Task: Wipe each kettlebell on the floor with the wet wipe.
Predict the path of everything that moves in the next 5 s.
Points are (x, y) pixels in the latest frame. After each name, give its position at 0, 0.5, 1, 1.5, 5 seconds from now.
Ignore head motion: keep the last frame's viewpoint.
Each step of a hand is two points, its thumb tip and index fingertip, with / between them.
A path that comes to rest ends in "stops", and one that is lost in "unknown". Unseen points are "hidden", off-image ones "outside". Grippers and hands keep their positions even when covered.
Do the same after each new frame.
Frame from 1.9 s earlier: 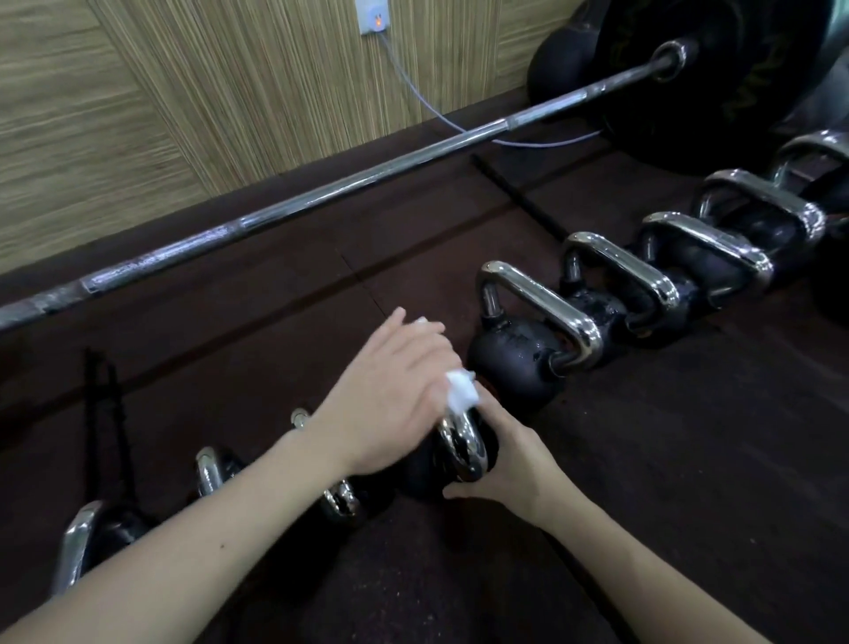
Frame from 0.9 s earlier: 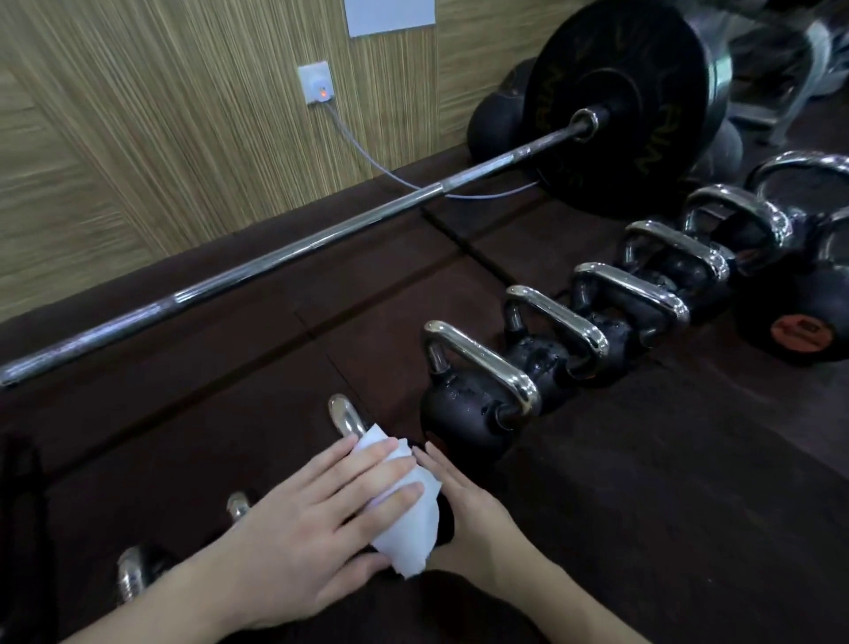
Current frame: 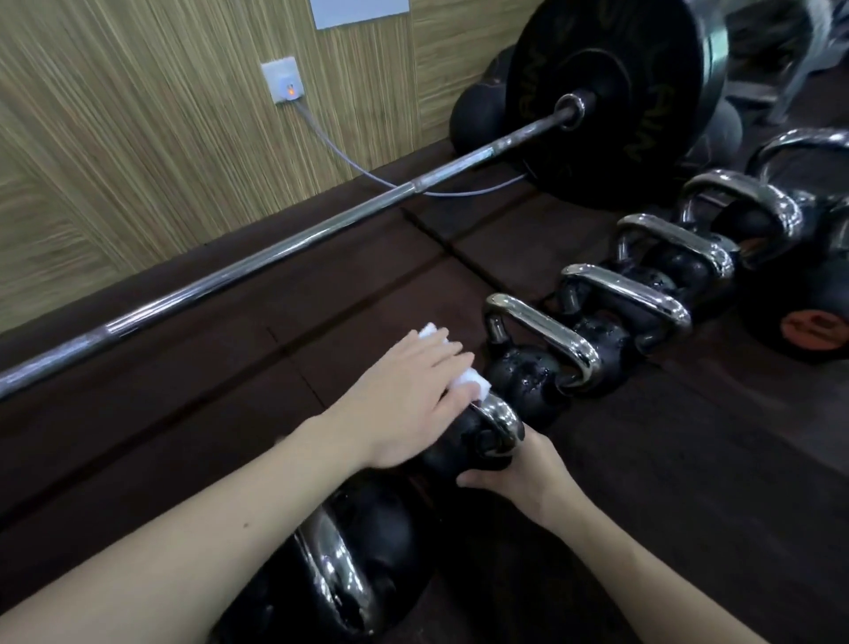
white wet wipe: (464, 378) (519, 430) (510, 421) (517, 425) (494, 360)
left hand: (469, 381)/(469, 353) (492, 432)/(502, 403) (489, 429)/(498, 389) (491, 425)/(503, 391) (483, 372)/(507, 366)
right hand: (458, 488)/(476, 413) (455, 480)/(473, 430) (460, 475)/(474, 428) (459, 470)/(477, 427) (492, 476)/(486, 387)

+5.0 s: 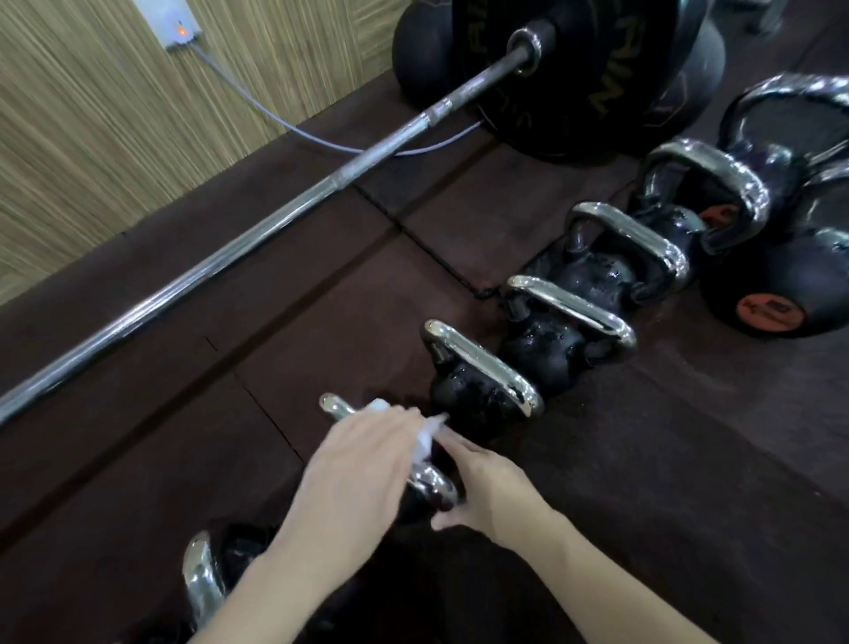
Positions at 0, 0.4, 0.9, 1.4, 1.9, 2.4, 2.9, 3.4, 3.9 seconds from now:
white wet wipe: (419, 433) (431, 309) (442, 318) (452, 326) (452, 319) (440, 316) (457, 334) (496, 349) (502, 358)
left hand: (405, 453)/(435, 435) (424, 319)/(442, 298) (497, 344)/(489, 335) (514, 354)/(494, 358) (462, 334)/(451, 314) (485, 332)/(461, 310) (491, 326)/(457, 304) (475, 341)/(483, 350) (549, 380)/(521, 344)
right hand: (433, 520)/(429, 421) (519, 455)/(527, 376) (503, 428)/(500, 362) (504, 412)/(499, 360) (504, 409)/(497, 352) (501, 421)/(494, 358) (502, 406)/(497, 364) (503, 412)/(496, 357) (509, 410)/(492, 375)

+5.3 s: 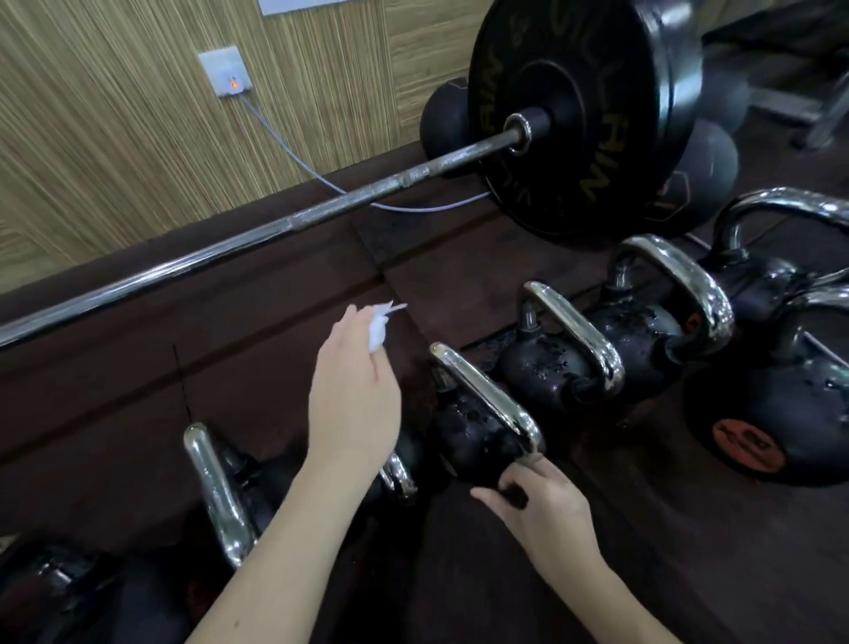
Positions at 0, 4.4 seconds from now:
white wet wipe: (379, 324) (540, 395)
left hand: (367, 338)/(376, 301) (544, 406)/(550, 396)
right hand: (474, 500)/(505, 498) (499, 450)/(503, 423)

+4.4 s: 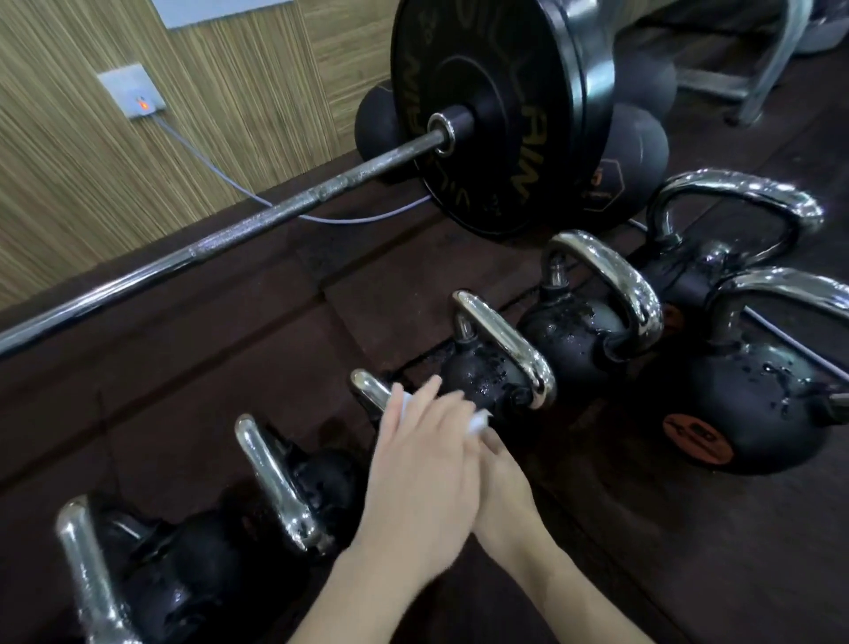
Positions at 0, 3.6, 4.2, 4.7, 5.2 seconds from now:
white wet wipe: (464, 420) (568, 400) (532, 353) (507, 320) (523, 344)
left hand: (464, 434)/(479, 417) (563, 388)/(541, 397) (550, 373)/(526, 385) (492, 306)/(480, 321) (504, 331)/(498, 334)
right hand: (442, 476)/(446, 445) (515, 420)/(525, 389) (504, 421)/(526, 380) (492, 432)/(525, 367) (493, 427)/(528, 364)

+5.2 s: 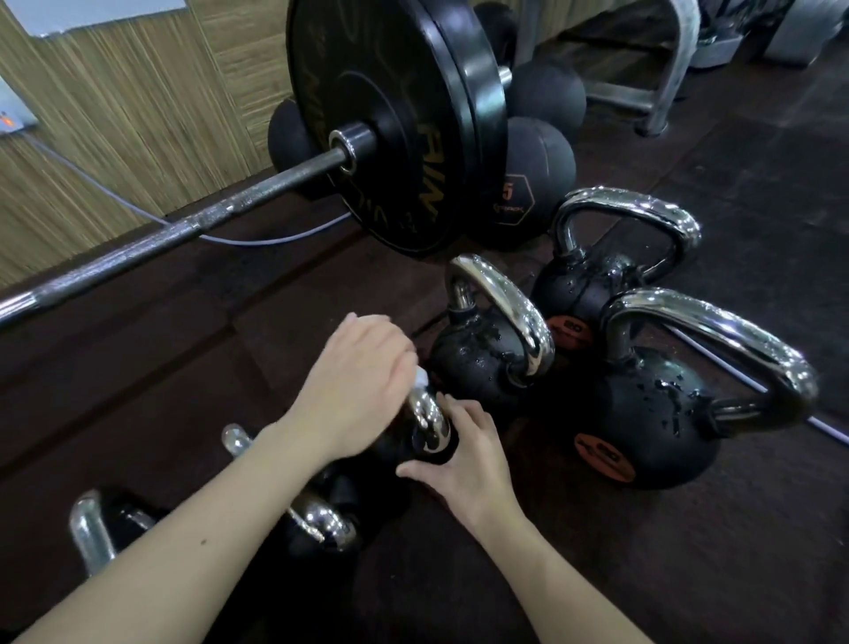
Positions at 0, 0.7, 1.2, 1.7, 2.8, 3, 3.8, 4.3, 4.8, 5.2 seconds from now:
white wet wipe: (419, 378) (389, 320) (481, 253) (531, 314) (487, 253) (543, 347) (517, 308) (534, 328) (545, 360) (546, 347)
left hand: (396, 367)/(395, 369) (376, 308)/(403, 329) (462, 240)/(485, 254) (520, 283)/(509, 298) (492, 249)/(491, 270) (535, 363)/(536, 329) (522, 316)/(519, 307) (533, 335)/(528, 312) (543, 372)/(537, 342) (531, 330)/(528, 331)
right hand: (396, 469)/(435, 395) (401, 469)/(431, 399) (485, 415)/(541, 344) (494, 406)/(530, 356) (492, 405)/(530, 344) (493, 401)/(528, 358) (491, 405)/(528, 351) (494, 404)/(530, 355) (509, 397)/(525, 362) (507, 398)/(526, 361)

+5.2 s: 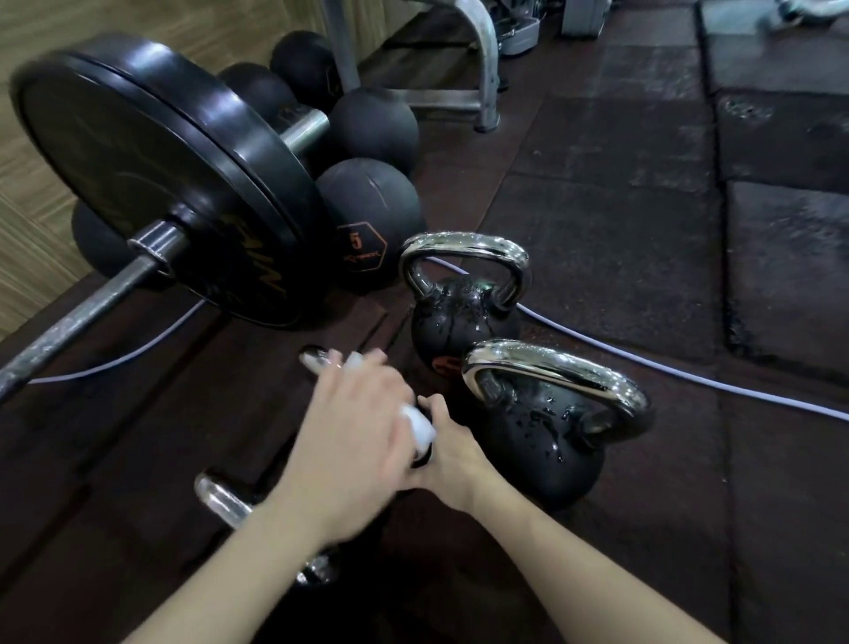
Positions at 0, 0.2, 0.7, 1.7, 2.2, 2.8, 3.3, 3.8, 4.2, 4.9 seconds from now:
white wet wipe: (414, 426) (414, 425) (419, 436) (670, 426) (486, 332) (540, 351) (620, 386) (652, 402) (509, 333) (513, 341)
left hand: (391, 419)/(395, 410) (396, 434)/(394, 411) (413, 468)/(412, 416) (639, 399)/(615, 396) (469, 344)/(500, 366) (526, 342)/(517, 349) (611, 379)/(573, 374) (642, 418)/(616, 383) (501, 327)/(507, 342) (493, 335)/(515, 345)
right hand: (406, 471)/(414, 424) (399, 481)/(414, 427) (424, 501)/(427, 423) (563, 480)/(576, 442) (555, 496)/(567, 401) (558, 494)/(571, 399) (554, 488)/(571, 401) (552, 480)/(568, 393) (555, 493)/(571, 395) (554, 498)/(561, 401)

